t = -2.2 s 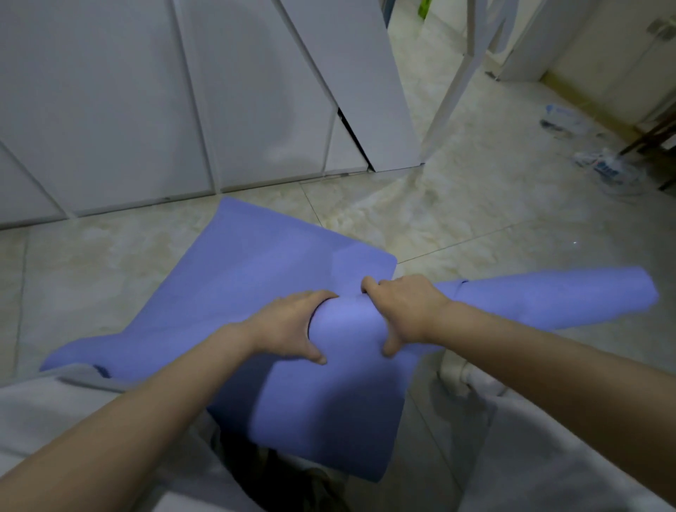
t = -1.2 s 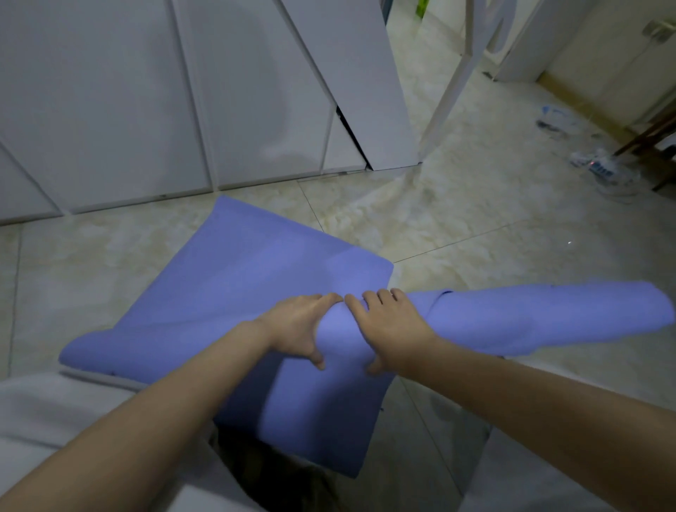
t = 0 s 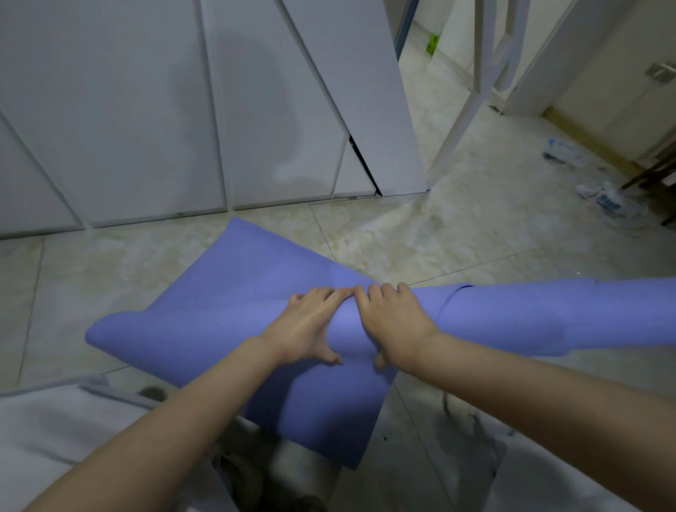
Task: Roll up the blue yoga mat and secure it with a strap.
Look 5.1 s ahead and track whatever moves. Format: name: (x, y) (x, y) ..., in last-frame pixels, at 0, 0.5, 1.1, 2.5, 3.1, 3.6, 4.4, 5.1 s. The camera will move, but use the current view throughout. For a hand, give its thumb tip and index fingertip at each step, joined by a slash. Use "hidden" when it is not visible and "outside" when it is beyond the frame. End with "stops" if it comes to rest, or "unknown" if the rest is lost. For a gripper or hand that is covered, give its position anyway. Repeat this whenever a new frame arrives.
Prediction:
blue yoga mat: (346, 329) (351, 322) (350, 339) (345, 353) (353, 355) (351, 335) (349, 340) (344, 324)
left hand: (347, 357)/(356, 287) (331, 371)/(332, 285) (341, 364)/(359, 297) (338, 375)/(358, 305) (336, 396)/(341, 311) (335, 362)/(353, 294) (331, 387)/(332, 299) (321, 358)/(342, 285)
right hand: (377, 348)/(361, 288) (375, 337)/(384, 288) (367, 369)/(363, 306) (356, 376)/(358, 311) (372, 363)/(380, 320) (369, 346)/(373, 295) (369, 353)/(371, 297) (358, 349)/(355, 285)

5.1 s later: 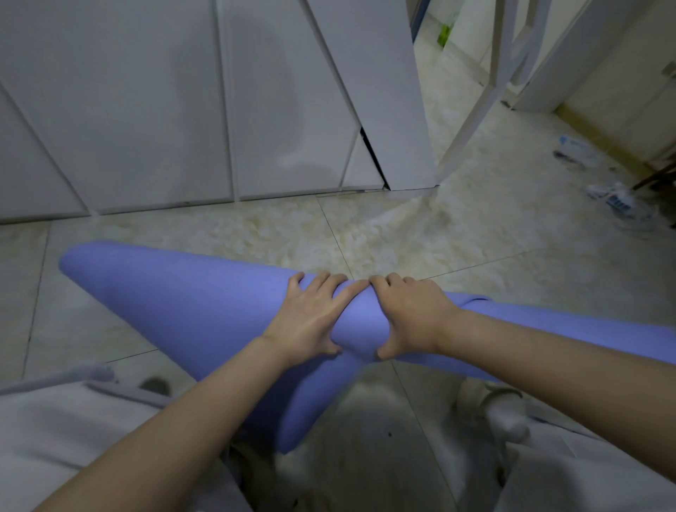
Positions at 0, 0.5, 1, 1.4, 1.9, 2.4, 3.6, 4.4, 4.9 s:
blue yoga mat: (359, 320) (328, 253) (292, 226) (258, 209) (220, 169) (209, 90) (340, 27) outside outside
left hand: (334, 354)/(357, 280) (310, 282)/(269, 261) (230, 201)/(241, 211) (226, 166)/(204, 193) (221, 177)/(182, 174) (269, 171)/(211, 142) (388, 136)/(292, 24) outside outside
right hand: (373, 346)/(371, 280) (356, 276)/(359, 214) (339, 261)/(347, 201) (315, 270)/(328, 207) (278, 278)/(302, 208) (207, 156)/(280, 100) (328, 104)/(391, 40) (351, 56)/(392, 12) (410, 40)/(419, 13)

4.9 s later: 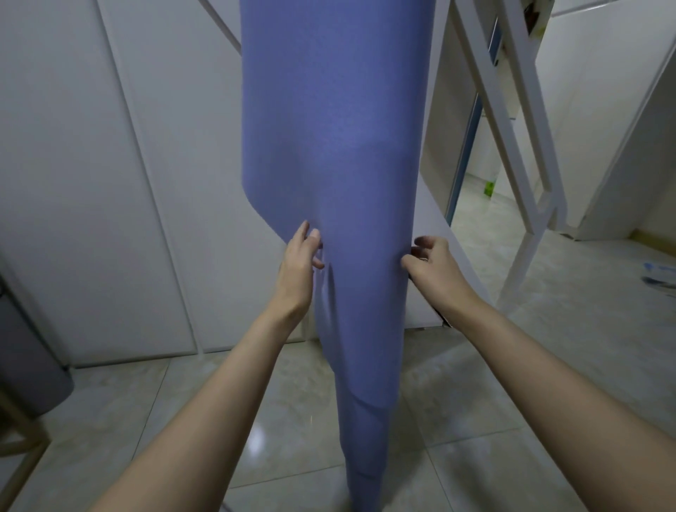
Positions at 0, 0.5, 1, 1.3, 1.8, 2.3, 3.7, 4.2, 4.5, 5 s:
blue yoga mat: (361, 232) (368, 216) (374, 211) (372, 211) (378, 224) (393, 226) (384, 224) (375, 224) (380, 227) (386, 239)
left hand: (320, 229)/(324, 215) (324, 219)/(328, 232) (312, 209)/(337, 211) (329, 210)/(334, 226) (336, 239)/(338, 234) (335, 233)/(354, 232) (335, 213)/(338, 218) (338, 216)/(333, 224) (358, 221)/(334, 212) (361, 283)/(346, 263)
right hand: (403, 257)/(411, 239) (383, 240)/(408, 234) (399, 231)/(411, 229) (402, 229)/(415, 234) (409, 257)/(411, 267) (431, 255)/(444, 231) (426, 202)/(410, 224) (426, 199)/(409, 234) (423, 210)/(416, 232) (420, 279)/(422, 287)

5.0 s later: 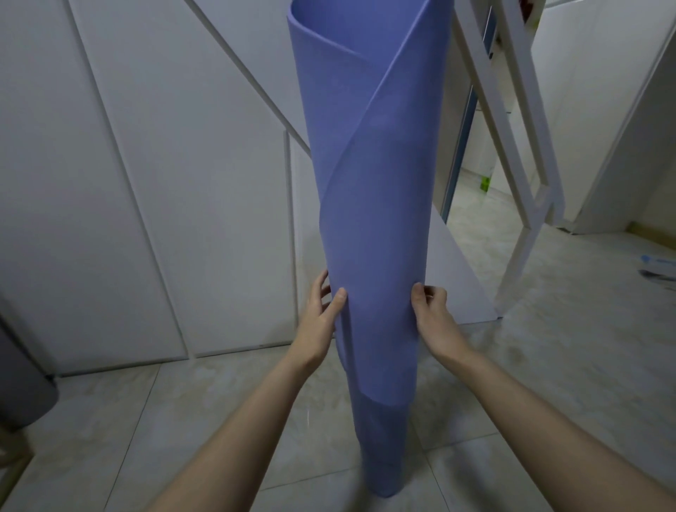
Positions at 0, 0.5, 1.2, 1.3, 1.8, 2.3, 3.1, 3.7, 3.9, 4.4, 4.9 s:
blue yoga mat: (375, 238) (377, 244) (377, 276) (378, 278) (382, 283) (408, 293) (390, 296) (386, 306) (386, 307) (386, 324) (406, 340)
left hand: (348, 286)/(333, 264) (359, 252)/(336, 228) (373, 334)/(342, 301) (372, 315)/(337, 281) (361, 316)/(350, 322) (391, 346)/(386, 331) (354, 273)/(349, 273) (343, 254)/(345, 250) (337, 225)/(349, 232) (350, 238)/(349, 252) (373, 245)/(377, 252)
right hand: (412, 280)/(415, 288) (415, 248)/(420, 234) (389, 324)/(410, 296) (390, 312)/(411, 296) (384, 334)/(416, 297) (410, 308)/(446, 279) (400, 311)/(429, 274) (399, 351)/(431, 301) (416, 311)/(424, 292) (420, 309)/(418, 312) (406, 262)/(454, 249)

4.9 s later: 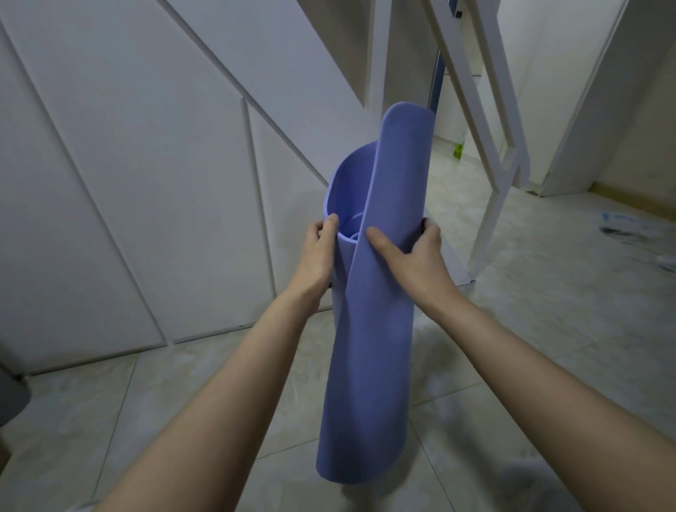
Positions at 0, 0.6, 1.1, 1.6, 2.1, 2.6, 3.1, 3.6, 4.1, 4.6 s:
blue yoga mat: (372, 306) (369, 324) (370, 333) (362, 341) (373, 346) (372, 346) (328, 360) (320, 368) (314, 372) (321, 377)
left hand: (333, 214)/(339, 221) (326, 243)/(335, 246) (335, 242)/(337, 251) (338, 249)/(331, 252) (349, 260)/(342, 256) (323, 260)/(337, 277) (291, 252)/(298, 271) (274, 286)/(286, 273) (262, 287)/(279, 270) (282, 287)/(297, 270)
right hand: (365, 229)/(416, 213) (405, 276)/(409, 241) (411, 319)/(404, 297) (396, 375)/(387, 334) (381, 261)/(393, 239) (388, 273)/(396, 282) (339, 294)/(353, 301) (348, 261)/(368, 250) (365, 269)/(351, 256) (315, 278)/(352, 288)

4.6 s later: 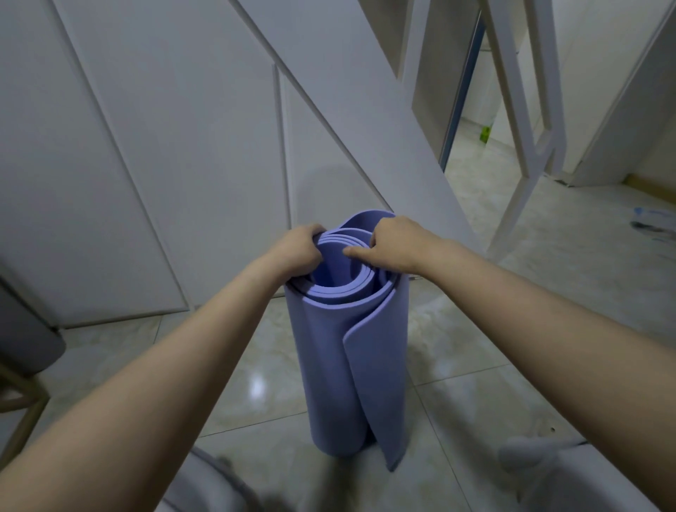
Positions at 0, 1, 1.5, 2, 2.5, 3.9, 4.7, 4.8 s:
blue yoga mat: (349, 343) (340, 330) (341, 323) (340, 333) (353, 337) (357, 356) (365, 369) (368, 369)
left hand: (314, 255)/(328, 240) (257, 251)/(281, 247) (332, 257)/(322, 244) (292, 251)/(317, 236) (319, 249)/(333, 232) (334, 266)/(333, 246) (334, 270)/(334, 255) (335, 267)/(335, 254)
right hand: (348, 247)/(385, 259) (378, 252)/(388, 256) (358, 254)/(354, 227) (395, 240)/(413, 229) (353, 262)/(381, 258) (347, 270)/(356, 255) (350, 273)/(360, 257) (362, 278)/(383, 267)

